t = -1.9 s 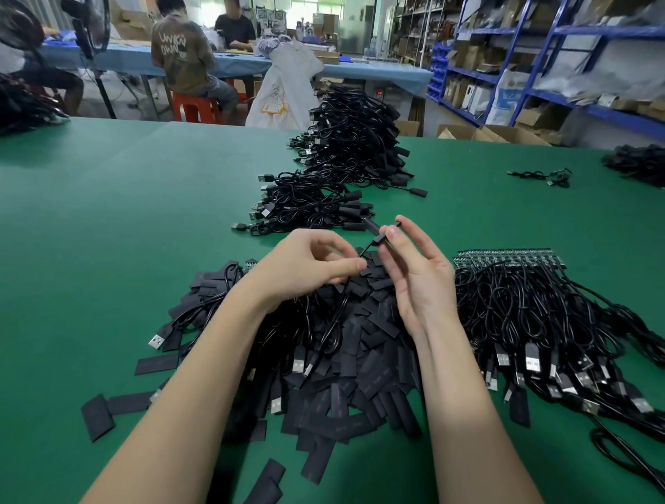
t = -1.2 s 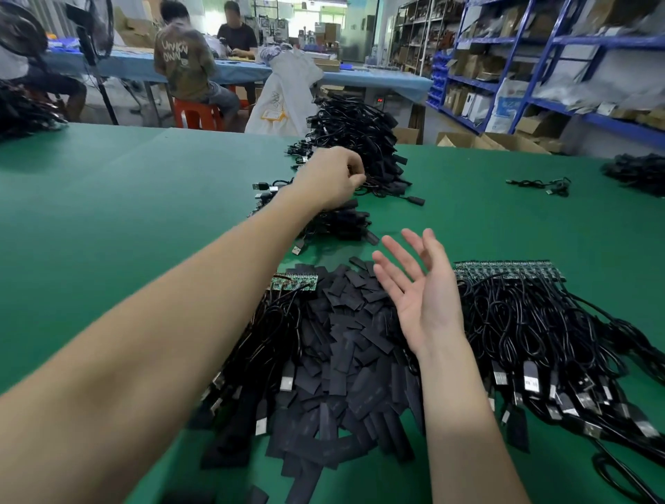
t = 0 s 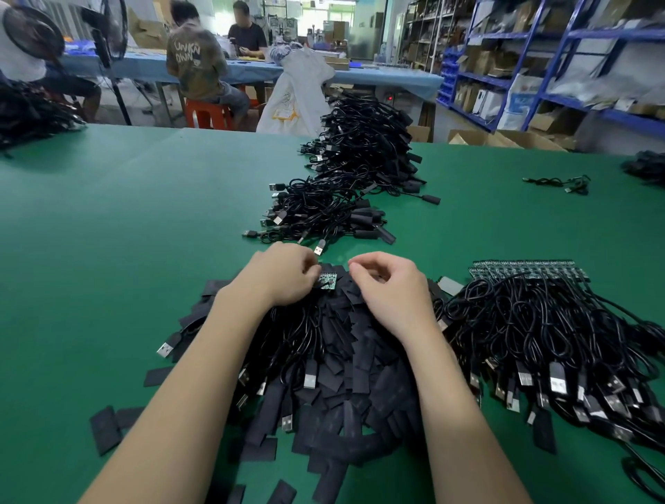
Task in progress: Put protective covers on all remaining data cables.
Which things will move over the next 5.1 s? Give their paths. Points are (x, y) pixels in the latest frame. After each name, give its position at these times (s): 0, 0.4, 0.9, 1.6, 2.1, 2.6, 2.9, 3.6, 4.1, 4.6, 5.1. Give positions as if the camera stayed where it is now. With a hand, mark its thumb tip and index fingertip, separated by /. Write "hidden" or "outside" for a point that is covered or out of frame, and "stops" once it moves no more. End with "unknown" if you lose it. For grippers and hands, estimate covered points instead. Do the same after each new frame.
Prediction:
flat black protective sleeve: hidden hidden hidden hidden (349, 285) (369, 274) (363, 264) (380, 252) (376, 251) (372, 253) (371, 254)
left hand: (319, 264)/(316, 270) (340, 229)/(311, 263) (341, 220)/(318, 266) (353, 242)/(351, 263) (337, 267)/(335, 266) (354, 272)/(350, 278) (355, 271)/(354, 276) (355, 289)/(352, 276) (351, 285)/(352, 275) (348, 277)/(344, 270) (348, 279)/(344, 269)
right hand: (351, 263)/(346, 267) (331, 265)/(336, 265) (330, 269)/(331, 268) (352, 253)/(355, 253) (346, 291)/(352, 284) (370, 282)/(368, 270) (356, 273)/(363, 265) (378, 255)/(379, 247) (369, 255)/(373, 248) (367, 255)/(367, 248) (366, 256)/(365, 251)

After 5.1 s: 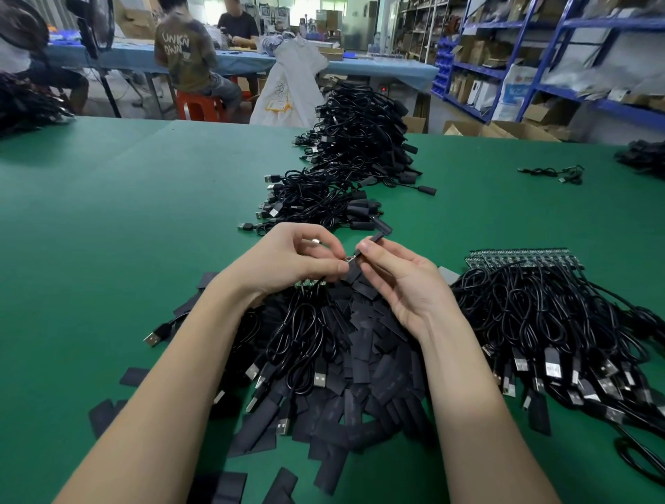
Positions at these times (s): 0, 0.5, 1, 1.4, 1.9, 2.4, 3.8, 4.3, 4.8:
green circuit board strip with attached black cables: (284, 329) (284, 329) (284, 329) (284, 329) (284, 329) (284, 329) (284, 329) (284, 329) (267, 325)
coiled black USB cable with small circuit board: (308, 324) (307, 321) (307, 320) (309, 319) (308, 319) (309, 319) (305, 320) (304, 319) (313, 298)
flat black protective sleeve: (369, 244) (363, 243) (359, 247) (354, 242) (355, 241) (356, 240) (349, 243) (343, 239) (376, 236)
left hand: (346, 270)/(342, 259) (347, 266)/(341, 262) (344, 268)/(338, 262) (341, 262)/(335, 256) (342, 262)/(336, 255) (343, 264)/(338, 257) (335, 264)/(333, 264) (330, 262)/(325, 262) (306, 277)/(311, 282)
right hand: (364, 246)/(363, 242) (353, 249)/(355, 245) (348, 250)/(350, 247) (353, 239)/(359, 219) (352, 239)/(361, 221) (348, 240)/(357, 220) (342, 241)/(351, 218) (338, 244)/(355, 229) (321, 264)/(325, 268)

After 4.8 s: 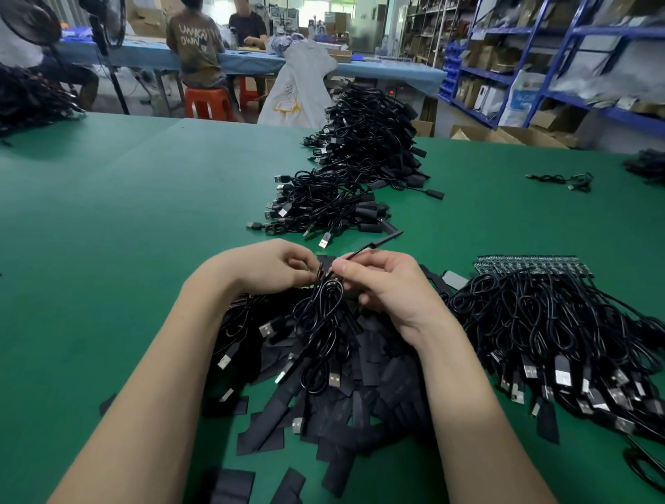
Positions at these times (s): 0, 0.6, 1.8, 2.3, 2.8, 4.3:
green circuit board strip with attached black cables: (275, 324) (267, 325) (275, 329) (279, 328) (289, 331) (289, 331)
coiled black USB cable with small circuit board: (322, 299) (345, 288) (362, 290) (356, 294) (373, 302) (359, 241)
flat black protective sleeve: (387, 239) (427, 249) (433, 241) (405, 239) (400, 242) hidden
left hand: (315, 277)/(319, 283) (301, 278)/(303, 282) (340, 284)/(341, 281) (345, 270)/(343, 272) (358, 306)/(335, 278) (333, 264)/(324, 275)
right hand: (331, 265)/(335, 269) (378, 261)/(371, 262) (365, 250)/(371, 257) (349, 260)/(348, 268) (348, 269)/(346, 274) (373, 216)/(385, 222)

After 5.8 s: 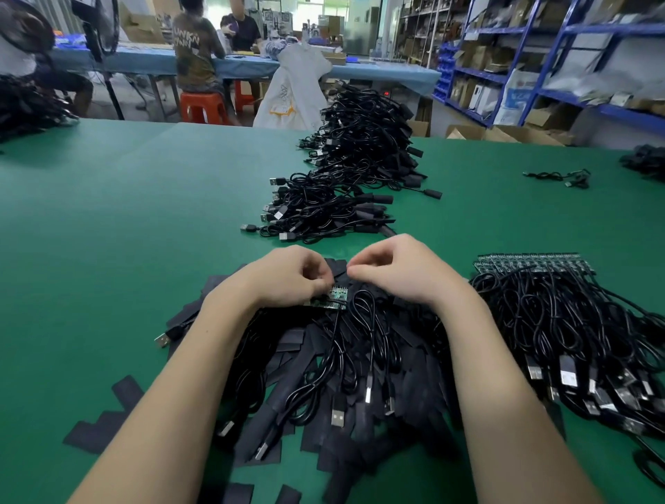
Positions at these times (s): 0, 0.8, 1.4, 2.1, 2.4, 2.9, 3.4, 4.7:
green circuit board strip with attached black cables: (301, 338) (290, 332) (285, 341) (284, 351) (285, 354) (267, 344) (297, 347) (297, 347)
coiled black USB cable with small circuit board: (371, 327) (352, 339) (357, 357) (358, 365) (357, 362) (344, 327) (346, 326) (339, 309)
left hand: (330, 283)/(331, 287) (331, 275)/(329, 278) (320, 287)/(326, 282) (322, 296)/(329, 291) (324, 299)/(335, 295) (306, 295)/(312, 287) (327, 315)/(329, 308) (317, 317)/(308, 285)
right hand: (347, 270)/(344, 271) (328, 277)/(335, 275) (332, 284)/(332, 279) (334, 293)/(331, 288) (335, 288)/(331, 284) (385, 243)/(389, 239) (365, 249)/(372, 250) (388, 233)/(396, 234)

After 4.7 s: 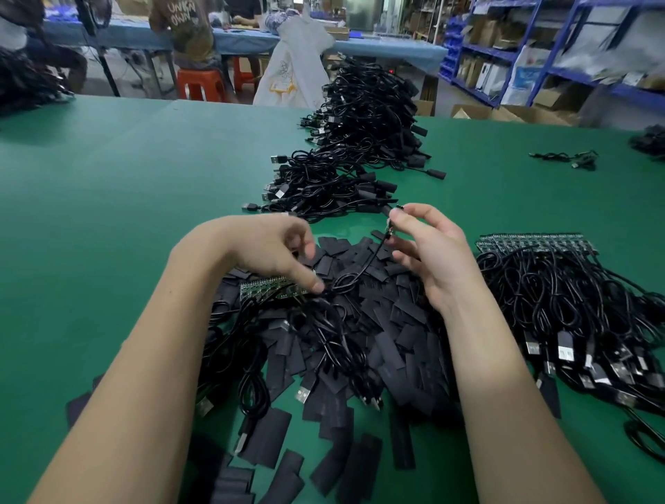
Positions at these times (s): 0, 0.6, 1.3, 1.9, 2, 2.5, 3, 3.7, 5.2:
coiled black USB cable with small circuit board: (341, 286) (323, 273) (325, 276) stops
flat black protective sleeve: hidden hidden (409, 263) (405, 213) (404, 211) (408, 209) (396, 218) (408, 219) (397, 221)
left hand: (320, 292)/(311, 262) (357, 226)/(354, 218) (359, 235)/(361, 227) (383, 237)/(375, 232) (384, 237)/(376, 234) (382, 238)/(375, 235) (382, 238)/(379, 235) (375, 238)/(373, 236) (379, 234)/(374, 233)
right hand: (391, 210)/(399, 212) (403, 274)/(386, 257) (402, 269)/(396, 260) (401, 223)/(402, 210) (401, 220)/(401, 207) (404, 218)/(404, 206) (394, 227)/(390, 215) (402, 218)/(399, 213) (391, 224)/(385, 217)

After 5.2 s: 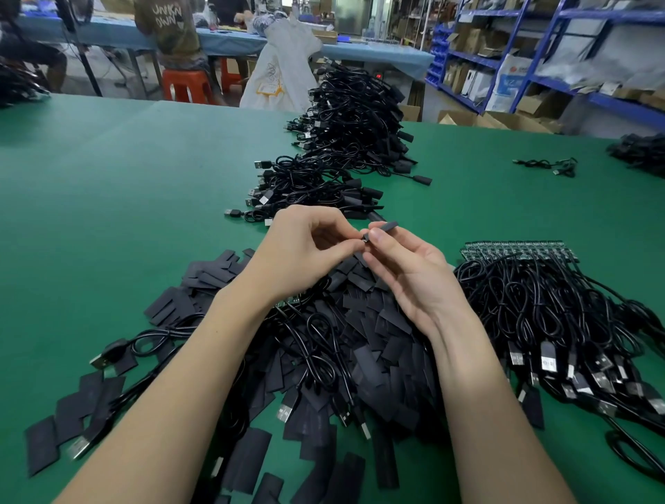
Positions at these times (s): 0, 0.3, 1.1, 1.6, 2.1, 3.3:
coiled black USB cable with small circuit board: (312, 291) (311, 292) (313, 287) (313, 287) (314, 293) (318, 193)
left hand: (363, 244)/(358, 243) (361, 247)/(355, 242) (362, 244)/(358, 236) (362, 244)/(361, 238) (366, 255)/(359, 268) (335, 187)/(333, 164)
right hand: (375, 234)/(369, 227) (368, 236)/(366, 229) (378, 220)/(382, 206) (378, 222)/(382, 208) (390, 219)/(395, 205) (411, 214)/(396, 216)

